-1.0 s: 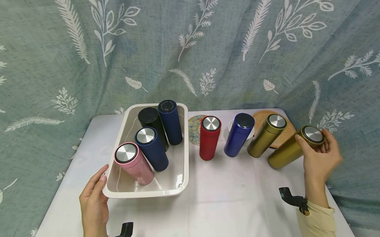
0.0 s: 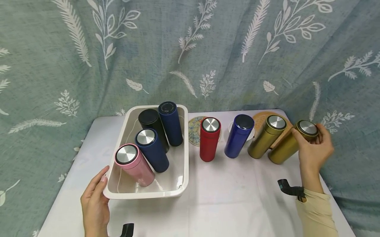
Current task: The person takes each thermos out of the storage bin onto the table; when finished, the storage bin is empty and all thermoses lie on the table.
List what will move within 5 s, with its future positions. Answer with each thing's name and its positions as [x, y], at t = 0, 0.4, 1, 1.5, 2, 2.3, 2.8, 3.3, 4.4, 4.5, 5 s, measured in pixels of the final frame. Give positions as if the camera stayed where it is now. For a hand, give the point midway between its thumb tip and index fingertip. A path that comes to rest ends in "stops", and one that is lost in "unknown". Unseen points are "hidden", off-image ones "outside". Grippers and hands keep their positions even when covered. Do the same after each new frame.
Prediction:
right hand: [297, 126] [296, 126] [295, 127] [295, 127] [295, 126] [298, 125] [300, 122] [292, 114] [223, 112] [217, 113] [190, 116]

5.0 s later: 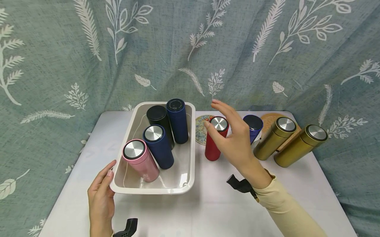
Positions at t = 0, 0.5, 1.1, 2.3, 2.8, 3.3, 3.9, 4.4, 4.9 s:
right hand: [201, 114] [187, 115] [171, 115] [144, 127] [143, 134] [145, 134] [146, 135] stops

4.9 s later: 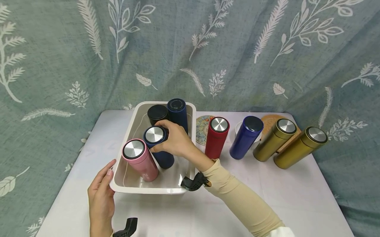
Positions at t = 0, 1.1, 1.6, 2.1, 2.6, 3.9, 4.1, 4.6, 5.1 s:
matte navy thermos with silver top: [159, 147] [164, 140] [167, 139] [176, 137] [189, 134] [225, 138] [229, 140] [234, 146] [239, 152]
right hand: [147, 137] [151, 129] [155, 126] [164, 125] [184, 117] [221, 118] [225, 120] [230, 127] [235, 133]

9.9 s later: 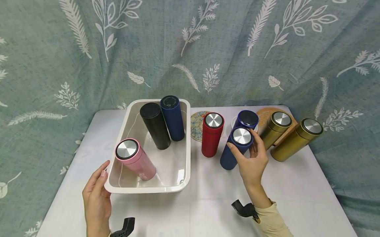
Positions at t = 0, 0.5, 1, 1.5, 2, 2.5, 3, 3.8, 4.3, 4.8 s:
right hand: [233, 137] [232, 138] [232, 138] [234, 138] [236, 138] [237, 137] [233, 135] [203, 133] [186, 133] [168, 126]

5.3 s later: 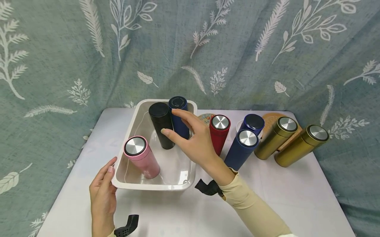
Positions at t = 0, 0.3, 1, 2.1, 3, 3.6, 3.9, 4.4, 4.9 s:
pink thermos with silver top: [142, 157] [142, 157] [142, 157] [142, 158] [142, 157] [142, 158] [143, 158] [139, 154] [139, 148]
right hand: [161, 122] [156, 122] [140, 127] [127, 147] [127, 150] [127, 151] [127, 152] [123, 146] [124, 138]

